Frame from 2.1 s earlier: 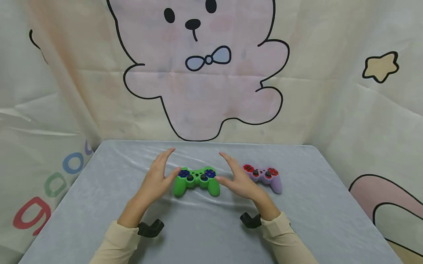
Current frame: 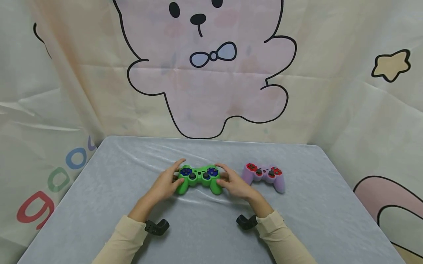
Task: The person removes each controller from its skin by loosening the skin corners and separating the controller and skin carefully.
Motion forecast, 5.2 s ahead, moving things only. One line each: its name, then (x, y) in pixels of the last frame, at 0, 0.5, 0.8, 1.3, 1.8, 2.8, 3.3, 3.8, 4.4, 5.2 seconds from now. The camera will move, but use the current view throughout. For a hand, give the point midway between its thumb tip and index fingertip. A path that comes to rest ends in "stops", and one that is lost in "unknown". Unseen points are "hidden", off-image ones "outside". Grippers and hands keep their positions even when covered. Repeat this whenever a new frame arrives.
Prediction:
blue game controller in green silicone skin: (199, 177) (199, 179) (198, 179) (199, 183) (199, 184) (199, 191) (199, 193) (200, 192) (199, 187) (199, 185)
left hand: (187, 170) (186, 170) (187, 171) (187, 166) (190, 169) (191, 182) (189, 186) (189, 185) (185, 181) (181, 183)
right hand: (218, 173) (218, 173) (217, 174) (215, 181) (214, 182) (212, 189) (212, 190) (213, 190) (214, 186) (215, 183)

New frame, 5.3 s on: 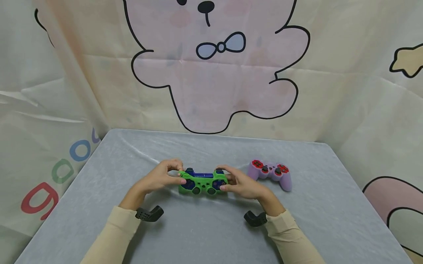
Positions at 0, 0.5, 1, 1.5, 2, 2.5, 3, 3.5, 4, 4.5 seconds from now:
blue game controller in green silicone skin: (204, 182) (204, 180) (204, 180) (204, 180) (204, 182) (203, 185) (204, 187) (204, 188) stops
left hand: (184, 181) (185, 179) (192, 171) (192, 173) (192, 178) (193, 182) (193, 183) (192, 182) (192, 186) (192, 188)
right hand: (220, 179) (220, 178) (219, 177) (219, 177) (219, 174) (216, 176) (216, 177) (217, 182) (219, 187) (221, 188)

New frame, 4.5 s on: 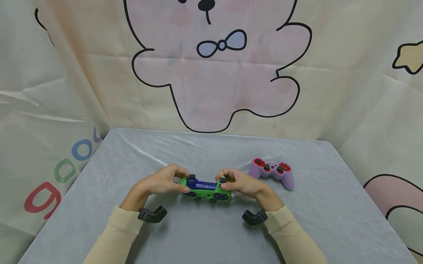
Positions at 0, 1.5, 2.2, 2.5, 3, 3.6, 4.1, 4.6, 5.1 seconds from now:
blue game controller in green silicone skin: (206, 190) (206, 191) (208, 186) (207, 185) (207, 182) (206, 179) (206, 177) stops
left hand: (194, 186) (194, 188) (195, 182) (195, 179) (193, 177) (193, 173) (192, 171) stops
right hand: (223, 186) (225, 190) (227, 181) (229, 184) (229, 182) (228, 179) (231, 182) (229, 178) (229, 176)

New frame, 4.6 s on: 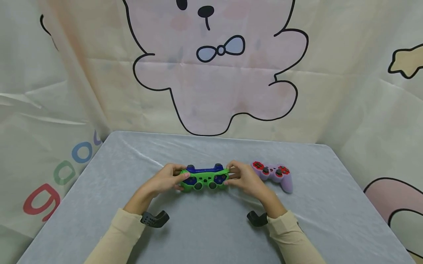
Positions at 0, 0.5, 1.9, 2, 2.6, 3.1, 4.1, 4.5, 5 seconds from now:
right hand: (228, 180) (228, 178) (222, 173) (222, 173) (221, 172) (220, 172) (221, 173) stops

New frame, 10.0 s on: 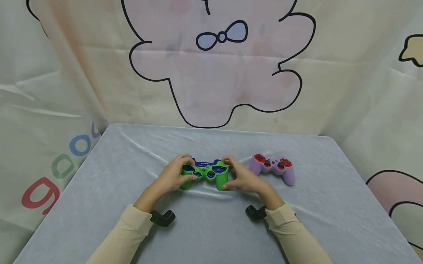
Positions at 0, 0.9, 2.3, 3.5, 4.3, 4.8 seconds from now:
blue game controller in green silicone skin: (204, 172) (205, 172) (203, 171) (205, 168) (208, 163) (210, 160)
left hand: (198, 174) (197, 175) (190, 172) (191, 171) (193, 165) (193, 163)
right hand: (224, 175) (224, 178) (222, 173) (223, 170) (227, 164) (228, 164)

